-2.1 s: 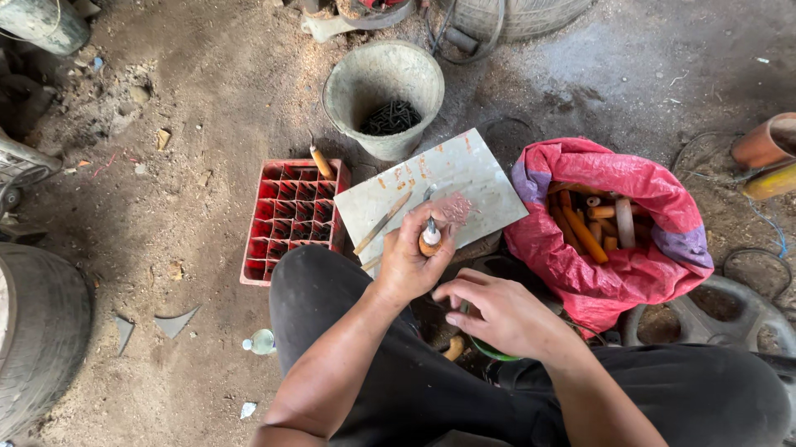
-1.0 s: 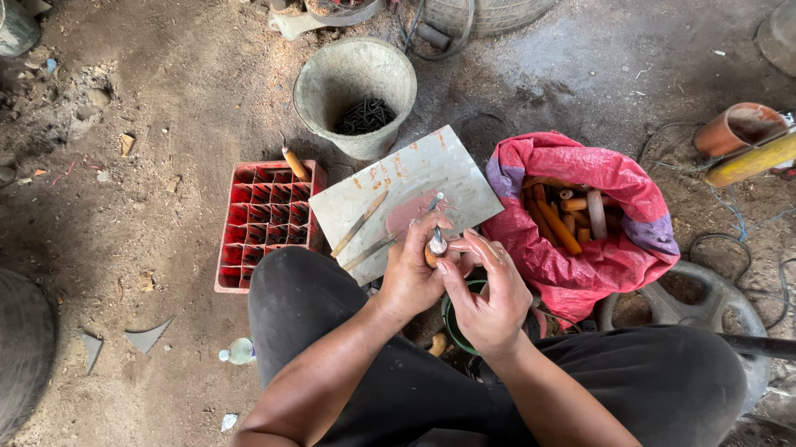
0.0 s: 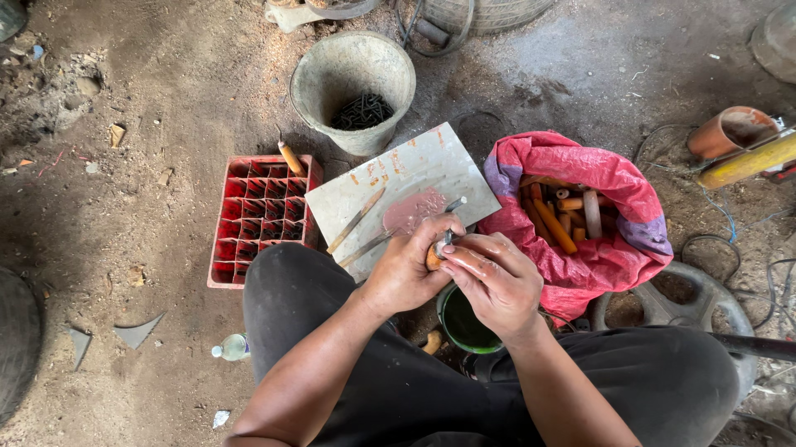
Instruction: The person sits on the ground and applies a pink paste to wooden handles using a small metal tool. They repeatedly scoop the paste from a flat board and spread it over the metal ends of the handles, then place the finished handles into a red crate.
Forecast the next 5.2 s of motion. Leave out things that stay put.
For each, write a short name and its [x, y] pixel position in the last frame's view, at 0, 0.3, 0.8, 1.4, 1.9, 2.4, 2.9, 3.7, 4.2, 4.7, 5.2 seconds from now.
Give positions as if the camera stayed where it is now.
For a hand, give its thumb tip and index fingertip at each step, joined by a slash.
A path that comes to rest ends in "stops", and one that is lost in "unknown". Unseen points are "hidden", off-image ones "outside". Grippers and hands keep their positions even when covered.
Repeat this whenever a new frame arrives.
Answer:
orange wooden-handled hook tool: [439, 252] [437, 249] [437, 238] [397, 199] [397, 192] [397, 205] [417, 223] [435, 228] [433, 223] [423, 226] [422, 226]
left hand: [461, 264]/[456, 224] [459, 260]/[451, 219] [443, 247]/[443, 208] [415, 203]/[402, 171] [416, 193]/[400, 165] [418, 202]/[394, 176] [442, 227]/[427, 192] [450, 241]/[449, 199] [451, 238]/[449, 197] [447, 229]/[434, 197] [445, 226]/[429, 195]
right hand: [443, 264]/[451, 248] [443, 264]/[463, 235] [445, 244]/[453, 232] [453, 223]/[451, 204] [453, 246]/[449, 213] [429, 238]/[436, 211] [414, 242]/[410, 218] [434, 241]/[437, 220] [431, 237]/[438, 213] [433, 237]/[451, 211] [433, 232]/[443, 211]

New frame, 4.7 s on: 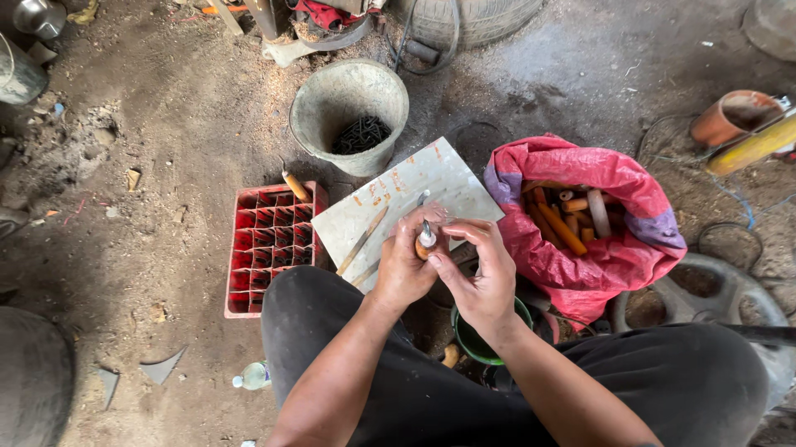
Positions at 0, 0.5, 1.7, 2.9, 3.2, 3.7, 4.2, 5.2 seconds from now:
orange wooden-handled hook tool: [425, 242] [427, 242] [416, 218] [420, 221] [262, 178] [294, 185] [301, 188] [302, 188]
left hand: [450, 243]/[433, 213] [448, 240]/[429, 211] [429, 206]/[379, 167] [412, 201]/[406, 189] [263, 171]/[246, 155] [301, 178]/[291, 165] [311, 188]/[296, 184] [308, 187]/[290, 181]
right hand: [435, 253]/[449, 226] [434, 248]/[441, 228] [426, 240]/[425, 215] [413, 261]/[418, 243] [467, 233]/[474, 206] [543, 272]/[551, 253] [528, 274]/[537, 254] [475, 308]/[473, 280]

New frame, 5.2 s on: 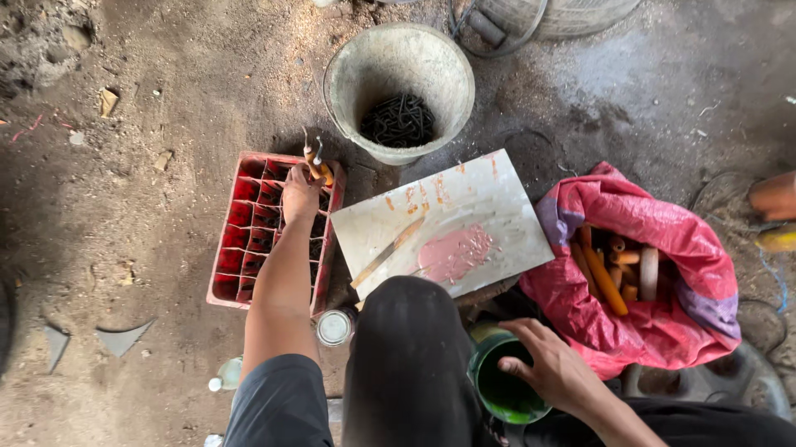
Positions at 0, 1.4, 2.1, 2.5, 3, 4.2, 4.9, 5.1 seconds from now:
orange wooden handle with metal collar: hidden hidden hidden [595, 232] [600, 276] [406, 345] [448, 317] [444, 270]
left hand: [328, 168]/[307, 156] [575, 440]/[551, 424] [586, 212]/[571, 211] [595, 225]/[586, 214] [606, 231]/[576, 245] [437, 332]/[434, 339] [438, 331]/[433, 326] [445, 297]/[425, 296]
right hand: [504, 363]/[504, 327] outside [621, 331]/[629, 307] [631, 338]/[642, 313] [607, 322]/[622, 299] [506, 362]/[510, 339] [521, 212]/[526, 206] [454, 135]/[459, 132]

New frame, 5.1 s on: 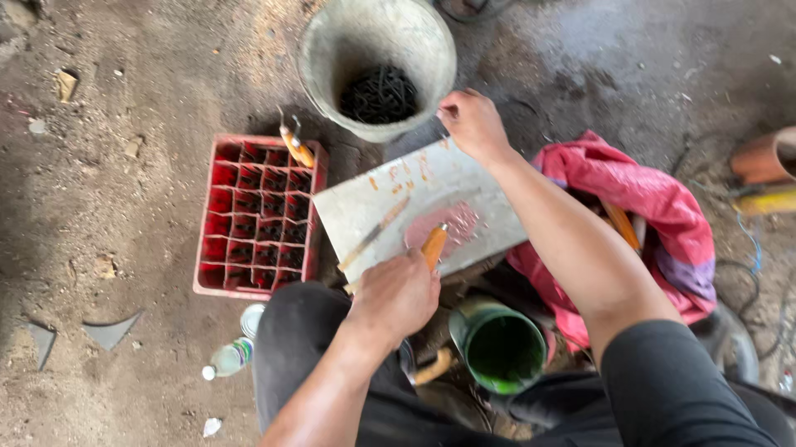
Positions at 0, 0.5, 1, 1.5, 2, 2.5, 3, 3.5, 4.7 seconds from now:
orange wooden handle with metal collar: [432, 250] [356, 216] [365, 205] [417, 200] [429, 205] [435, 203] stops
bent metal hook blade: hidden [383, 79] [401, 80] [472, 234] [454, 227] [463, 233] [461, 222] [473, 226] [469, 225]
left hand: [434, 277]/[413, 276] [366, 230]/[352, 219] [374, 222]/[359, 220] [430, 214]/[405, 203] [439, 218]/[414, 203] stops
right hand: [437, 109]/[442, 105] [387, 105]/[384, 106] [423, 69]/[429, 69] [489, 247]/[489, 248] [466, 236]/[468, 233] [478, 229]/[478, 228] [467, 225]/[470, 225] [483, 214]/[490, 215] [482, 223]/[489, 225]

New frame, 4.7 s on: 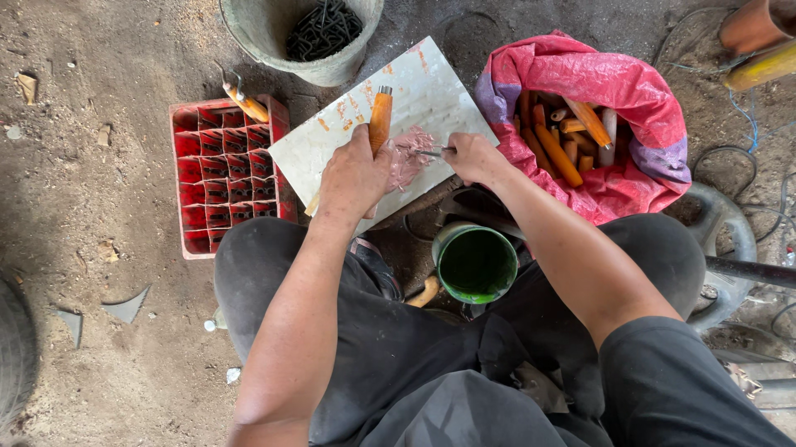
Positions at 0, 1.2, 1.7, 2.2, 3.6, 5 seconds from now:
orange wooden handle with metal collar: [379, 128] [353, 136] [353, 144] [352, 131] [373, 144] [402, 214]
bent metal hook blade: [430, 151] [441, 142] [436, 110] [437, 133] [439, 117] [451, 195]
left hand: [388, 146]/[363, 131] [361, 150]/[340, 135] [361, 157]/[348, 132] [360, 148]/[343, 122] [377, 162]/[367, 131] [406, 200]/[423, 204]
right hand: [441, 146]/[451, 147] [449, 150]/[453, 156] [463, 130]/[456, 141] [451, 147]/[446, 157] [460, 139]/[458, 149] [461, 206]/[473, 200]

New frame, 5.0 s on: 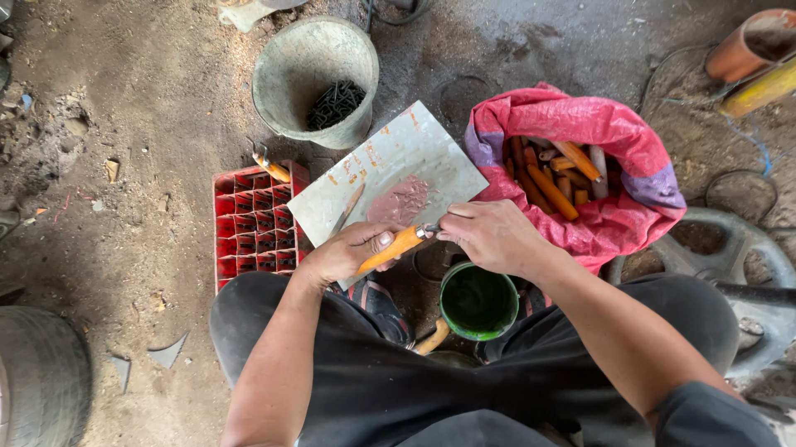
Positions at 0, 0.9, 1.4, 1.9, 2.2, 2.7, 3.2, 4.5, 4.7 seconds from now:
orange wooden handle with metal collar: [391, 250] [380, 224] [384, 211] [386, 217] [380, 211] [387, 214] [394, 232] [385, 238] [399, 227]
bent metal hook blade: [433, 230] [428, 193] [430, 184] [432, 187] [433, 189] [440, 195] [427, 227] [424, 180] [425, 167]
left hand: [391, 236]/[412, 240] [376, 217]/[394, 204] [386, 209]/[394, 194] [388, 208]/[399, 193] [382, 204]/[388, 188] [378, 217]/[384, 199] [390, 225]/[400, 219] [391, 219]/[407, 212] [409, 222]/[417, 203]
right hand: [441, 239]/[452, 232] [452, 212]/[448, 233] [450, 205]/[448, 224] [440, 211]/[432, 227] [450, 209]/[444, 229] [461, 213]/[478, 215] [429, 240]/[443, 236] [459, 207]/[460, 186] [438, 219]/[426, 197]

